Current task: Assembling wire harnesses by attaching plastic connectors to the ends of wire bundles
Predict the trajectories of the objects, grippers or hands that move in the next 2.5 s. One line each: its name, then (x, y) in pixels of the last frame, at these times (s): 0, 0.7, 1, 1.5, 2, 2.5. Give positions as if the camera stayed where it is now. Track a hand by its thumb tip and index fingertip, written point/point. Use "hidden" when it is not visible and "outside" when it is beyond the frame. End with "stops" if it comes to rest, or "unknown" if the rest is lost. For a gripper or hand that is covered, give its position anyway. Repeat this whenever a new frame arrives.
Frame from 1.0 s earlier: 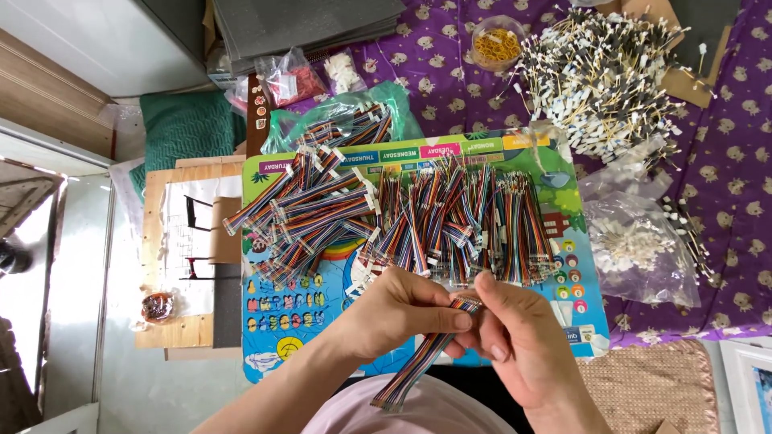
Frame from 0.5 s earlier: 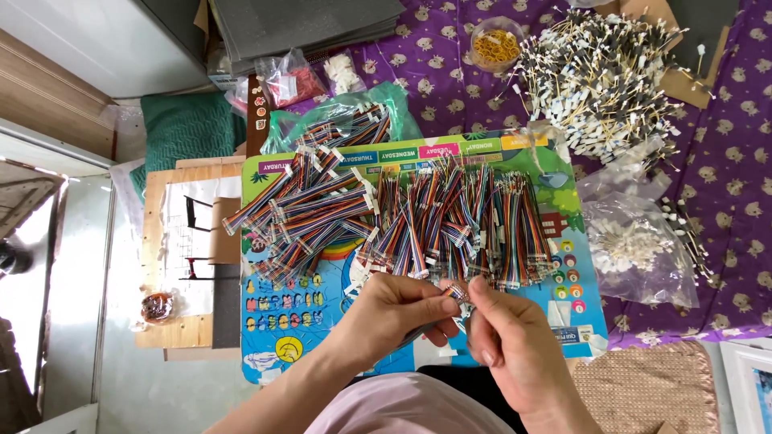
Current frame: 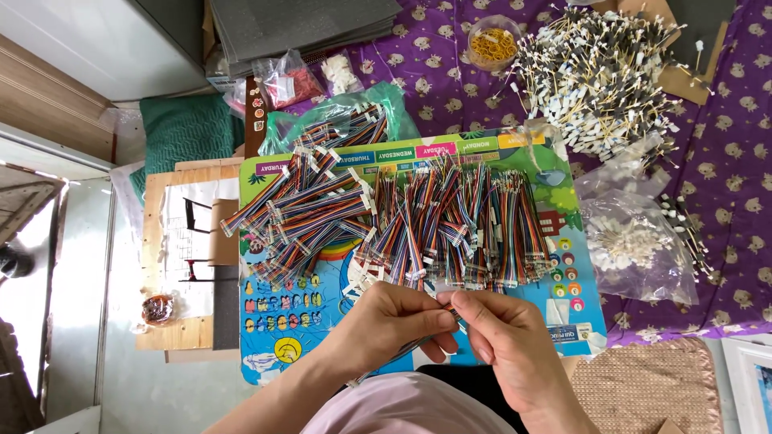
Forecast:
multicolored wire bundle: (408, 347) (412, 345) (383, 353) stops
white plastic connector: (459, 323) (457, 338) (451, 339) (454, 338) (450, 338) (453, 348)
left hand: (452, 319)/(455, 337) (447, 348)/(448, 362) (435, 350)/(434, 362) (436, 347)/(433, 361) (436, 348)/(425, 363) (436, 355)/(429, 368)
right hand: (457, 298)/(438, 299) (456, 339)/(443, 311) (458, 337)/(450, 327) (461, 334)/(451, 329) (459, 337)/(448, 326) (458, 347)/(452, 344)

